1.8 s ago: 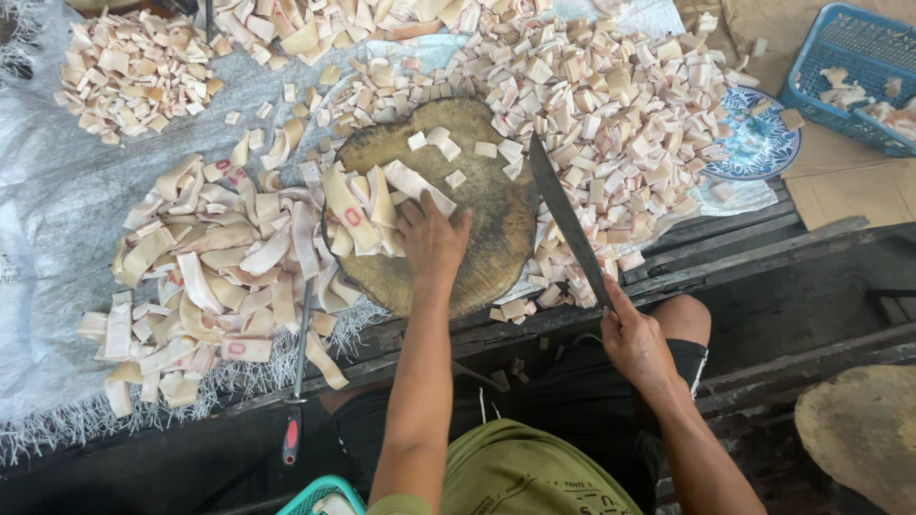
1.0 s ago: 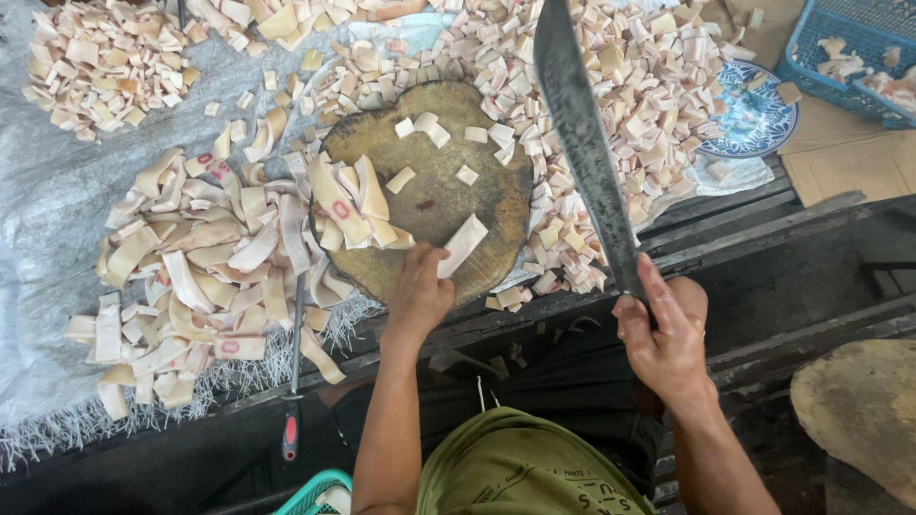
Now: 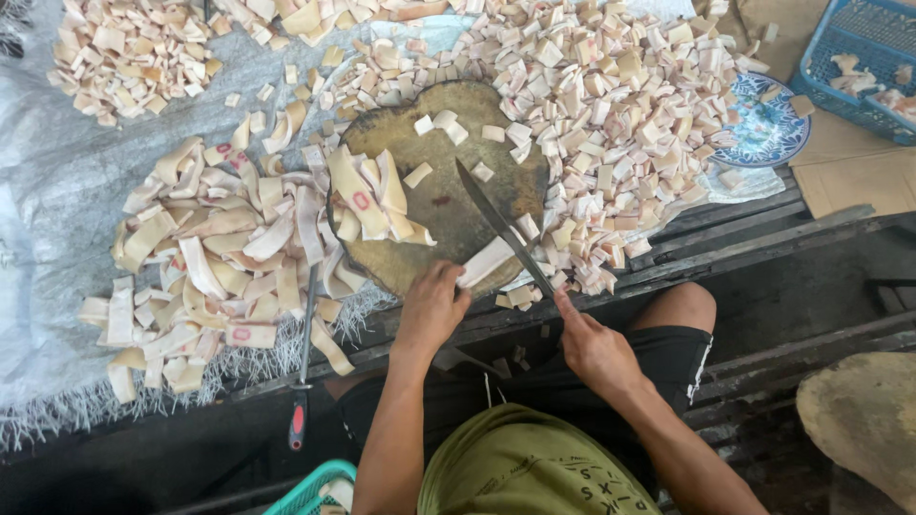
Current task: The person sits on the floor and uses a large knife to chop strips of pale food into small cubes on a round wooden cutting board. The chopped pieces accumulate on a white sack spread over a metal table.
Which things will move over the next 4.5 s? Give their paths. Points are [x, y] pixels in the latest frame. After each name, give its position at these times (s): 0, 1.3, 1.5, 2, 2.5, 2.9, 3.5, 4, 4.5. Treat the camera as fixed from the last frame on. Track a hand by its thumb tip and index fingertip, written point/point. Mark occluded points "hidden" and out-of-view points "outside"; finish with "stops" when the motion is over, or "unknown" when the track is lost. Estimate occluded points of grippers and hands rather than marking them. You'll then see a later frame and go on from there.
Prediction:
large machete knife: [507, 233] [488, 259] [514, 238] [552, 222] [575, 211] [563, 229] [569, 231] [580, 186] [531, 201]
short folded rind strip: [389, 183] [389, 183] [389, 183] [392, 179] [446, 206] [471, 215] [447, 224] [515, 250] [504, 256]
long whitish rind strip: hidden hidden hidden hidden hidden hidden [375, 179] [389, 195] [389, 195]
left hand: [466, 297]/[460, 274] [477, 286]/[466, 266] [453, 276]/[440, 256] [406, 205]/[382, 198] [451, 240]/[439, 233] [460, 236]/[450, 212] [412, 210]/[395, 196] [502, 273]/[497, 240] [502, 283]/[490, 253]
right hand: [568, 332]/[561, 291] [556, 353]/[545, 308] [570, 348]/[569, 297] [594, 313]/[594, 274] [613, 309]/[617, 269] [604, 319]/[605, 281] [608, 323]/[609, 281] [620, 313]/[630, 268] [592, 316]/[594, 281]

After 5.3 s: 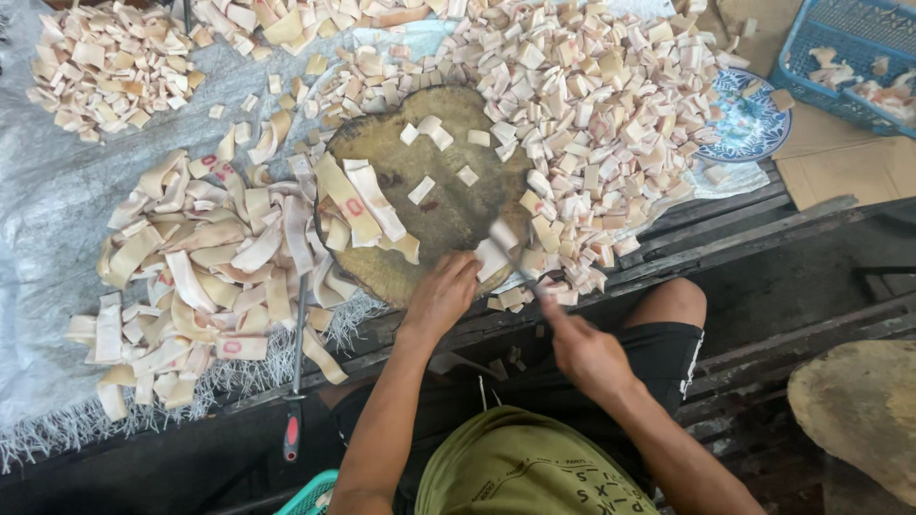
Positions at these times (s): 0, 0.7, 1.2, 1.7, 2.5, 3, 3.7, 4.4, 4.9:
large machete knife: [507, 255] [500, 233] [528, 236] [560, 205] [561, 153] [531, 168] [534, 159] [486, 242] [485, 245]
long whitish rind strip: [375, 199] [375, 199] [367, 182] [451, 198] [458, 260] [466, 256] [473, 257] stops
left hand: [475, 281]/[478, 264] [446, 263]/[443, 251] [415, 212]/[382, 191] [438, 233]/[431, 208] [433, 289]/[435, 261] [447, 276]/[450, 250] [463, 276]/[457, 257] [472, 269]/[465, 255] [417, 252]/[401, 228]
right hand: [561, 326]/[554, 294] [566, 328]/[565, 280] [585, 323]/[584, 277] [602, 301]/[606, 263] [601, 318]/[621, 287] [586, 311]/[593, 265] [568, 319]/[577, 280] [551, 335]/[545, 289] [548, 338]/[546, 290]

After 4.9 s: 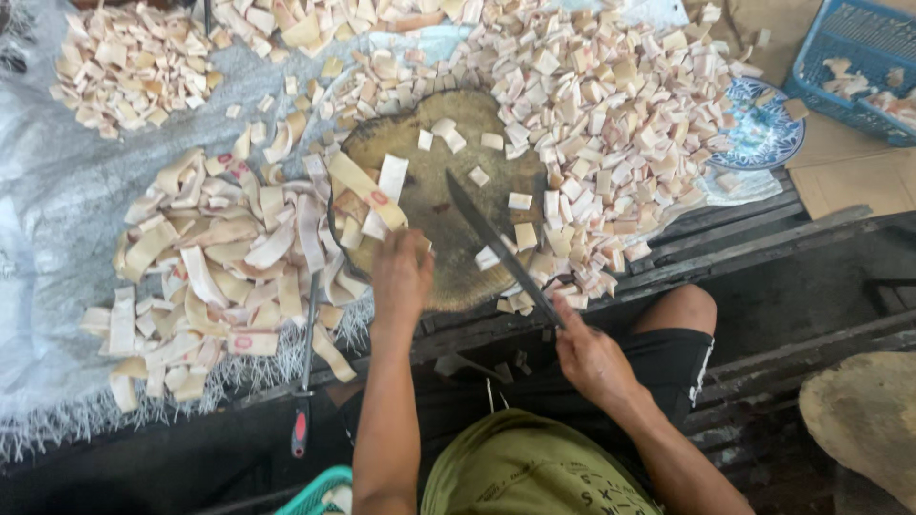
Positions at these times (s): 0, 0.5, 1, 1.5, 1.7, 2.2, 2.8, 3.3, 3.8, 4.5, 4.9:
large machete knife: [499, 246] [522, 258] [564, 219] [591, 171] [541, 214] [544, 201] [587, 165] [543, 197] [513, 228] [517, 230] [520, 242]
rind strip with red stamp: [369, 192] [359, 177] [497, 238] [508, 263] [501, 264] [500, 261] [507, 261] [508, 259] [501, 263] [503, 255] hidden
rind strip with dark red blotch: [418, 238] [418, 238] [418, 238] [418, 238] [418, 238] [418, 238] [418, 238] [418, 238] [418, 238] [403, 235] [388, 208]
left hand: [431, 250]/[417, 227] [402, 198]/[361, 175] [473, 282]/[478, 249] [475, 305]/[477, 274] [474, 303]/[478, 273] [477, 291]/[479, 257] [491, 281]/[490, 247] [494, 287]/[482, 259] [497, 281]/[485, 262] [439, 256]/[415, 229] [389, 237]/[386, 216]
right hand: [560, 340]/[559, 293] [588, 344]/[584, 300] [606, 310]/[609, 273] [614, 322]/[623, 287] [597, 324]/[601, 280] [598, 321]/[604, 278] [602, 325]/[617, 289] [585, 319]/[589, 283] [573, 327]/[572, 297] [576, 341]/[579, 291] [582, 334]/[579, 293]

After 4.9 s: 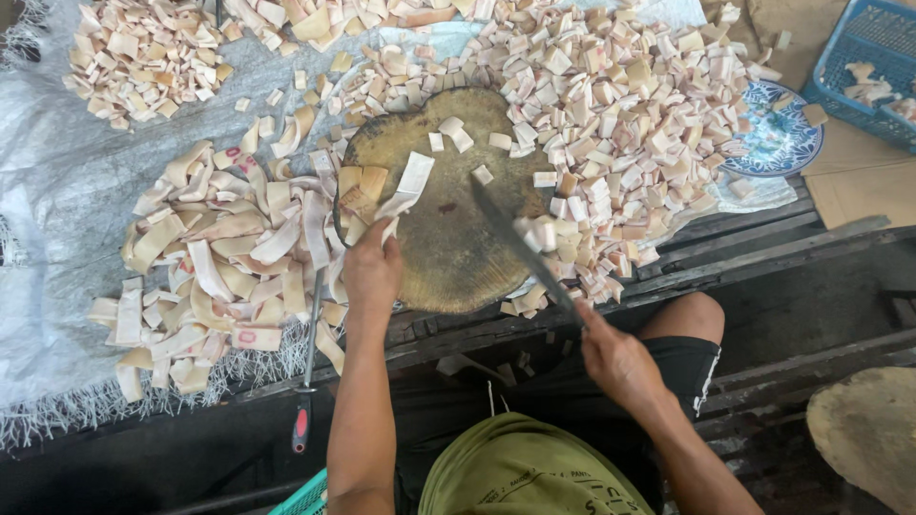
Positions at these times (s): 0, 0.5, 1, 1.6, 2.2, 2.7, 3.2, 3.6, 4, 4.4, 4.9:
large machete knife: [524, 246] [569, 220] [542, 215] [533, 218] [559, 179] [527, 205] [501, 244] [498, 262] [515, 282] [608, 185] [601, 165]
rind strip with dark red blotch: [392, 212] [499, 260] [493, 272] [490, 275] [499, 265] [505, 263] [506, 255] [495, 273] hidden hidden hidden
flat white rind strip: [411, 183] [411, 183] [411, 183] [411, 183] [411, 183] [411, 183] [411, 183] [411, 183] [411, 183] [431, 189] [511, 258]
left hand: [393, 239]/[390, 218] [465, 273]/[458, 256] [453, 299]/[447, 284] [456, 290]/[452, 278] [469, 284]/[463, 272] [482, 275]/[475, 268] [492, 267]/[484, 265] [471, 257]/[464, 252] [397, 220]/[387, 196] [430, 216]/[405, 200] [483, 290]/[480, 257]
right hand: [585, 340]/[582, 299] [607, 311]/[611, 272] [595, 325]/[596, 288] [589, 332]/[589, 291] [598, 327]/[606, 296] [579, 334]/[583, 296] [573, 351]/[568, 304] [568, 345]/[565, 303] [592, 385]/[585, 335] [641, 283]/[647, 245] [637, 307]/[648, 265]

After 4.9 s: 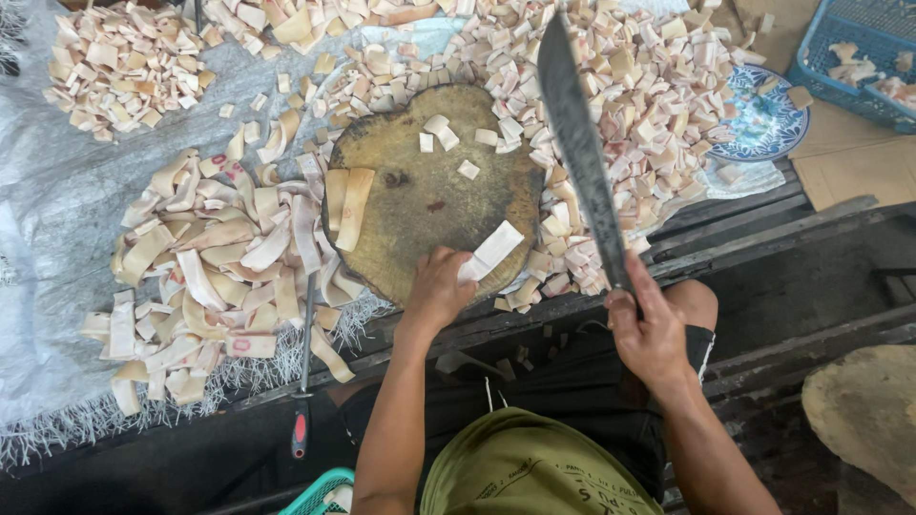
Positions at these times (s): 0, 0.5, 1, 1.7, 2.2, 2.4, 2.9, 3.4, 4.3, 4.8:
large machete knife: [584, 157] [538, 191] [545, 169] [490, 241] [485, 240] [519, 183] [477, 249] [565, 196] [560, 195] [513, 234]
flat white rind strip: [490, 252] [480, 263] [478, 265] [475, 267] [473, 268] [472, 266] hidden hidden hidden hidden
tan rind strip: [353, 207] [353, 207] [353, 207] [353, 207] [353, 207] [353, 207] [353, 207] [361, 202] [488, 249] [480, 257]
left hand: [472, 286]/[468, 254] [466, 295]/[456, 254] [462, 292]/[453, 267] [470, 288]/[461, 262] [474, 286]/[464, 262] [476, 285]/[462, 257] [351, 229]/[323, 214] [369, 233]/[348, 222] [467, 286]/[474, 277] [471, 286]/[463, 275]
right hand: [624, 298]/[634, 255] [599, 315]/[604, 271] [589, 318]/[595, 287] [557, 339]/[548, 295] [556, 340]/[547, 295] [579, 339]/[588, 303] [553, 356]/[546, 313] [605, 290]/[606, 251] [604, 305]/[608, 264] [575, 328]/[568, 286]

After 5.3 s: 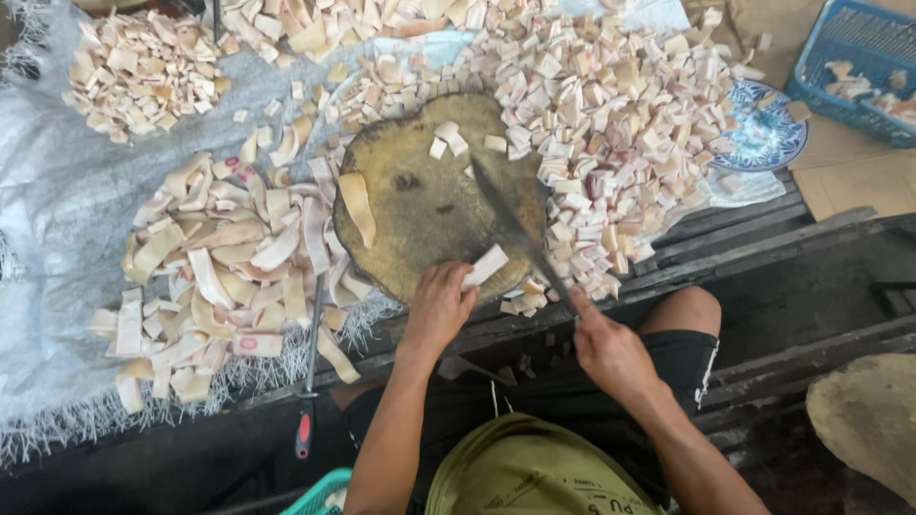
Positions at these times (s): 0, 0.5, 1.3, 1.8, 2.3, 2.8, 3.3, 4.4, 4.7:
large machete knife: [522, 236] [518, 215] [493, 255] [523, 240] [597, 153] [543, 175] [522, 186] [492, 248] [454, 285]
tapered tan rind strip: [356, 207] [356, 207] [357, 205] [379, 203] [485, 253] [474, 269] [472, 269] [459, 275] [445, 266]
left hand: [474, 285]/[469, 265] [472, 284]/[464, 269] [390, 225]/[357, 212] [391, 215]/[383, 202] [451, 291]/[475, 264] [443, 307]/[446, 289] [439, 304]/[450, 285] [446, 295]/[450, 283] [457, 317]/[453, 309]
right hand: [578, 327]/[573, 285] [578, 328]/[579, 286] [558, 349]/[552, 300] [586, 339]/[582, 293] [623, 315]/[639, 275] [596, 323]/[604, 283] [573, 330]/[577, 291] [558, 351]/[551, 302] [552, 360]/[534, 318]

